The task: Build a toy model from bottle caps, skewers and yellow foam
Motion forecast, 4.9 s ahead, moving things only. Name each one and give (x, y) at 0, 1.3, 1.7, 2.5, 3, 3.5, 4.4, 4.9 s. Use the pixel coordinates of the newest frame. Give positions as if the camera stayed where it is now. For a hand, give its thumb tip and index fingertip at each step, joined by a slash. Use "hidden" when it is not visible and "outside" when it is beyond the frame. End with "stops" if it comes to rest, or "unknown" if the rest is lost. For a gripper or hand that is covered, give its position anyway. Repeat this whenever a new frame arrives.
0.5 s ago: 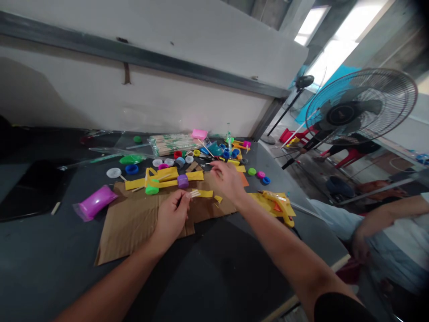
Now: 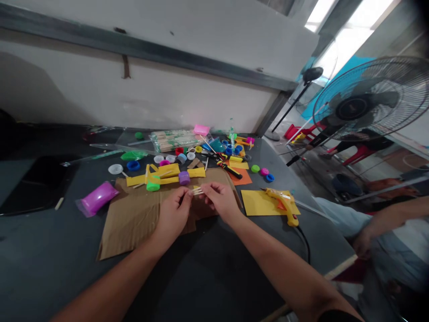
short yellow foam strip: hidden (204, 191) (203, 190) (199, 191) (203, 164) stops
right hand: (200, 186)/(200, 193) (212, 187)/(210, 190) (205, 195)/(204, 189) (208, 196)/(207, 195) (213, 159)/(212, 156) (210, 196)/(211, 198) (198, 201)/(195, 199) (210, 166)/(211, 165)

